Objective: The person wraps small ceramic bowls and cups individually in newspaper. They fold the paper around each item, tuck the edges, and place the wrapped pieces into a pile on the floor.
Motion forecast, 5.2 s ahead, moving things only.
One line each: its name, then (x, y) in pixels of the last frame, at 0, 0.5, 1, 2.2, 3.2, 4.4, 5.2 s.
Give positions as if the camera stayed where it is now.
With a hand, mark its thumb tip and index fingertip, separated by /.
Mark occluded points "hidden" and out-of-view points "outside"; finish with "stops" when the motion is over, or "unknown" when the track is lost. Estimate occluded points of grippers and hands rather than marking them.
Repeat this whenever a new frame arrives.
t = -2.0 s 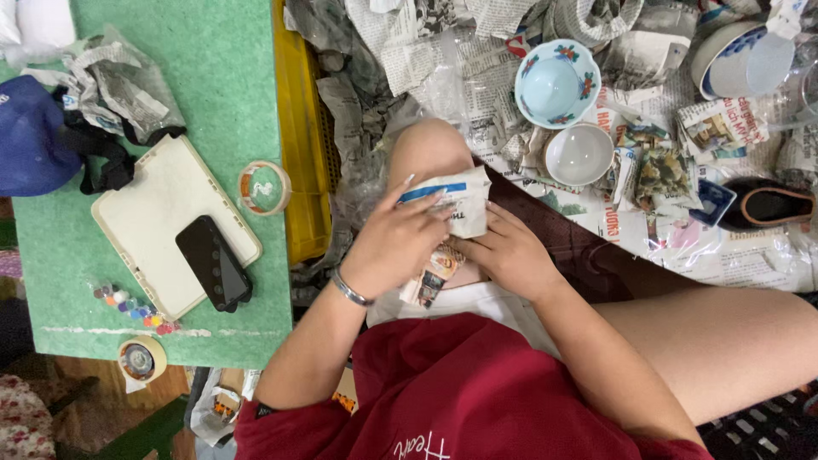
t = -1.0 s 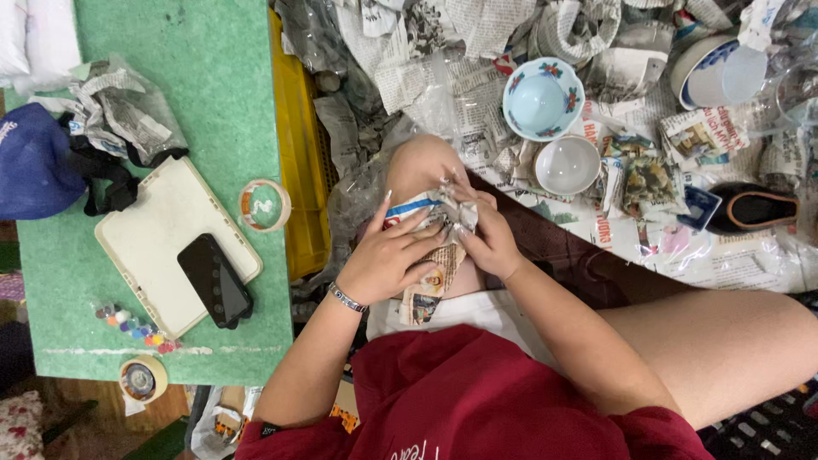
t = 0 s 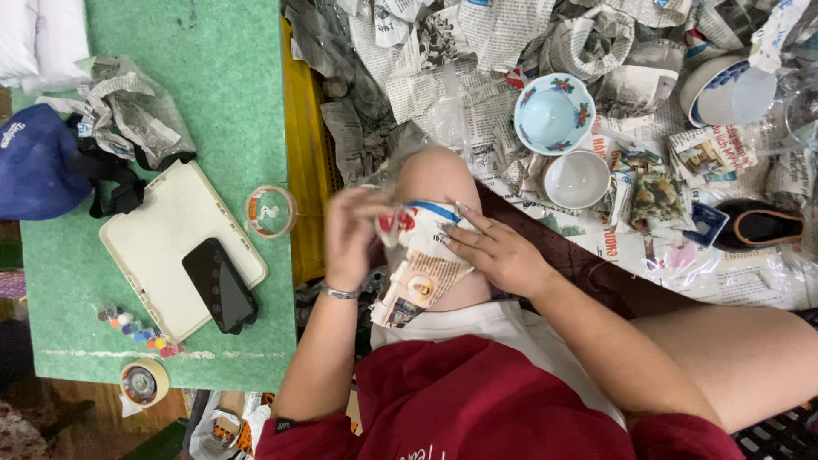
bowl wrapped in newspaper: (422, 245) (513, 217) (538, 244) (551, 283) (594, 291) (596, 290) (607, 278)
left hand: (377, 223)/(369, 190) (522, 288)/(521, 248) (537, 294)/(539, 255) (538, 246)/(533, 264) (601, 341)/(630, 294) (609, 332)/(647, 282) (616, 305)/(657, 254)
right hand: (473, 254)/(452, 242) (548, 259)/(543, 247) (561, 285)/(554, 269) (566, 289)/(562, 252) (632, 271)/(606, 251) (632, 279)/(609, 255) (648, 277)/(629, 245)

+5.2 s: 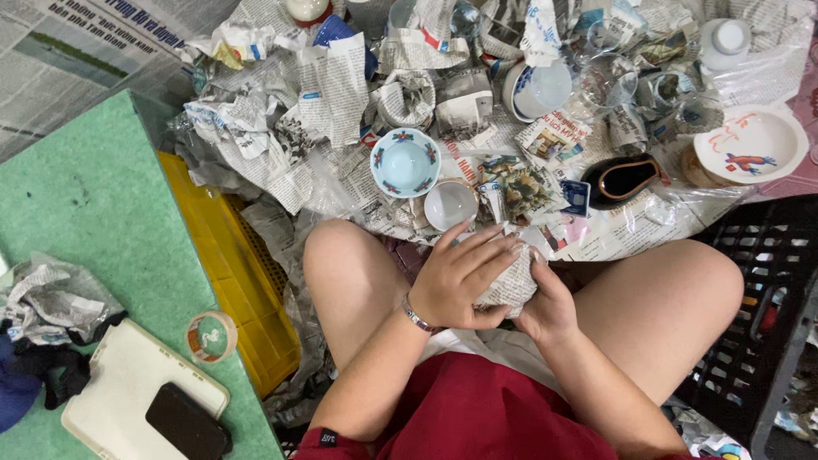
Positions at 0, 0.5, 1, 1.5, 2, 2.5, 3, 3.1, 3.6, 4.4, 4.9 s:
bowl wrapped in newspaper: (507, 279) (482, 133) (468, 94) (460, 97) (458, 115) stops
brown cup with white interior: (450, 206) (450, 206) (450, 206) (450, 206) (445, 215) (479, 177) (474, 164) stops
newspaper sheet with blue headline: hidden hidden hidden hidden hidden hidden hidden (487, 230) (501, 230) (479, 308) (476, 273)
left hand: (511, 305)/(515, 251) (458, 238)/(429, 187) (400, 234)/(378, 203) (409, 225)/(388, 192) (420, 248)/(408, 218) (431, 242)/(424, 207) (435, 241)/(419, 219) (434, 242)/(416, 223) (442, 251)/(423, 230) (450, 270)/(448, 275) (436, 268)/(445, 263)
right hand: (539, 262)/(514, 240) (518, 108)/(508, 90) (481, 66)/(483, 64) (486, 70)/(490, 44) (439, 244)/(438, 196) (460, 209)/(492, 161) (457, 218)/(474, 178) (455, 241)/(467, 205) (513, 252)/(527, 255) (481, 296)/(480, 277) (514, 250)/(507, 252)

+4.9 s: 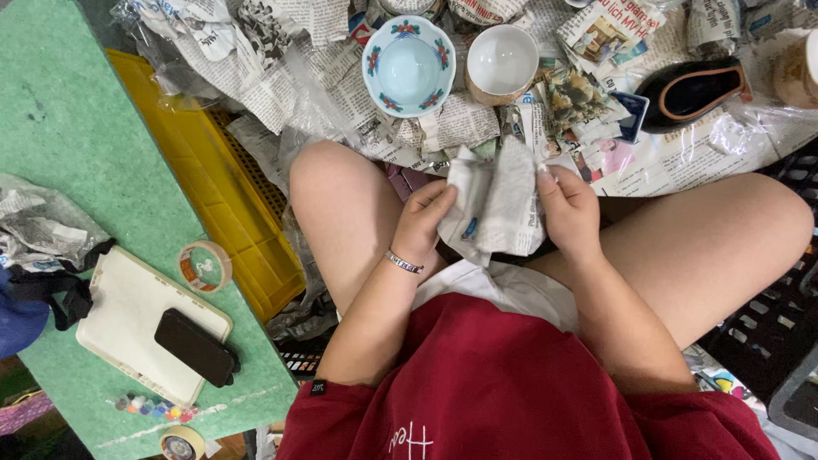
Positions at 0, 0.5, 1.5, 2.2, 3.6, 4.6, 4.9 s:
newspaper sheet with blue headline: (495, 202) (485, 217) (393, 223) (356, 198) (355, 190) (351, 195) (348, 194)
left hand: (450, 194)/(460, 189) (450, 210)/(476, 199) (425, 268)/(432, 243) (392, 240)/(376, 205) (407, 273)/(373, 205) (314, 225)/(311, 207) (396, 319)/(385, 279)
right hand: (541, 177)/(533, 178) (495, 247)/(492, 236) (433, 171)/(418, 173) (576, 78)/(584, 47) outside (414, 290)/(407, 260) (414, 280)/(404, 245)

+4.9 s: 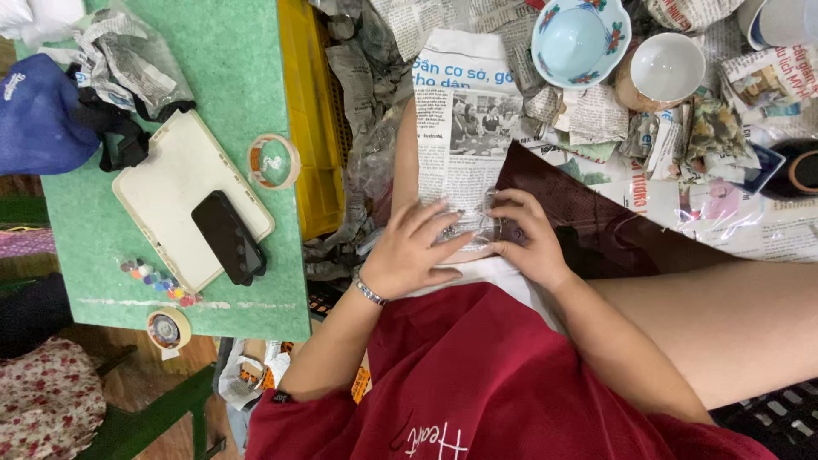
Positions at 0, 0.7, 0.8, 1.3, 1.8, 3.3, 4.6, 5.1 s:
newspaper sheet with blue headline: (463, 141) (467, 127) (471, 121) (469, 126) (471, 144) (462, 151) (471, 169) (477, 163)
left hand: (457, 277)/(467, 234) (463, 191)/(462, 177) (469, 203)/(465, 178) (470, 213)/(476, 186) (472, 221)/(469, 186) (460, 178)/(448, 182) (453, 150)/(453, 110) (476, 146)/(473, 128)
right hand: (485, 249)/(491, 212) (486, 220)/(489, 193) (489, 209)/(487, 186) (503, 202)/(519, 173) (489, 217)/(489, 187) (492, 214)/(500, 180) (484, 201)/(495, 163) (488, 176)/(494, 157)

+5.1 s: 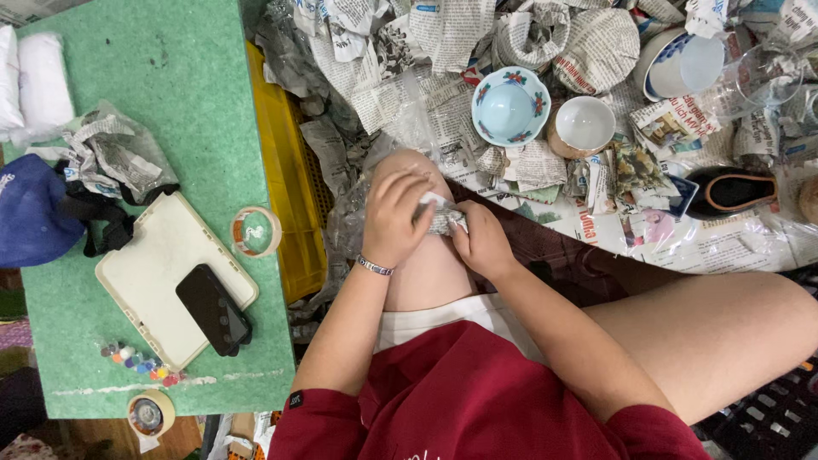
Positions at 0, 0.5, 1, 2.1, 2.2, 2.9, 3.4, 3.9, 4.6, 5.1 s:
newspaper sheet with blue headline: (442, 216) (452, 229) (515, 253) (551, 260) (550, 263) (531, 279) (557, 257) (546, 283) (560, 271) (583, 221)
left hand: (437, 203)/(433, 188) (439, 241)/(439, 211) (493, 245)/(497, 235) (535, 254)/(541, 244) (533, 257)/(536, 254) (528, 295)/(530, 272) (542, 252)/(549, 241) (534, 304)/(535, 286) (556, 292)/(564, 271) (575, 230)/(578, 209)
right hand: (454, 226)/(457, 208) (470, 210)/(462, 217) (534, 234)/(517, 250) (567, 235)/(566, 248) (566, 235)/(562, 243) (543, 275)/(549, 265) (567, 233)/(568, 240) (559, 279)/(566, 271) (562, 284)/(571, 243) (585, 219)/(598, 209)

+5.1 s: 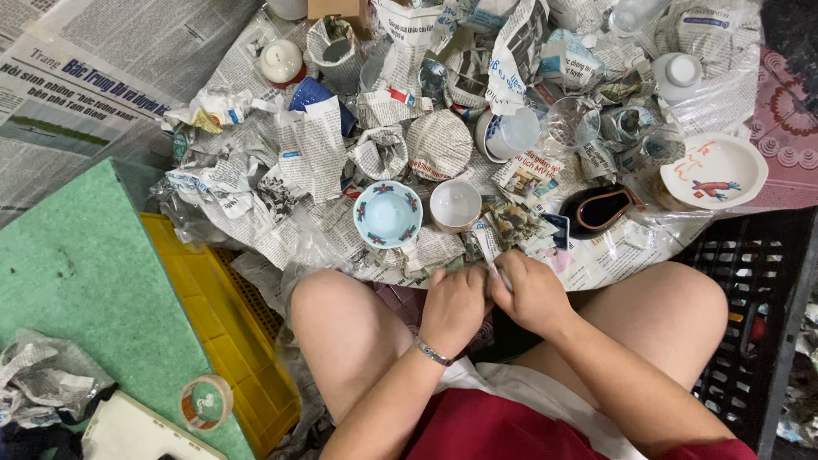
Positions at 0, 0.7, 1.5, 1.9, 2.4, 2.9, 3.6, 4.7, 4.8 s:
newspaper sheet with blue headline: (492, 281) (581, 36) hidden hidden hidden hidden hidden hidden hidden
newspaper piece with black headline: (409, 32) (409, 32) (409, 32) (409, 32) (409, 32) (421, 42) (479, 170) (639, 68) (638, 40)
left hand: (490, 291)/(483, 273) (419, 287)/(414, 270) (426, 283)/(424, 266) (440, 291)/(431, 261) (431, 286)/(435, 259) (444, 287)/(442, 265) (430, 314)/(408, 255) (352, 205)/(364, 217) (344, 150)/(348, 161)
right hand: (492, 279)/(499, 266) (569, 41)/(602, 39) (522, 91)/(551, 45) (483, 112)/(491, 87) (422, 100)/(428, 50) (411, 76)/(409, 45) (525, 204)/(513, 169) (651, 108)/(685, 70) (652, 83)/(686, 48)

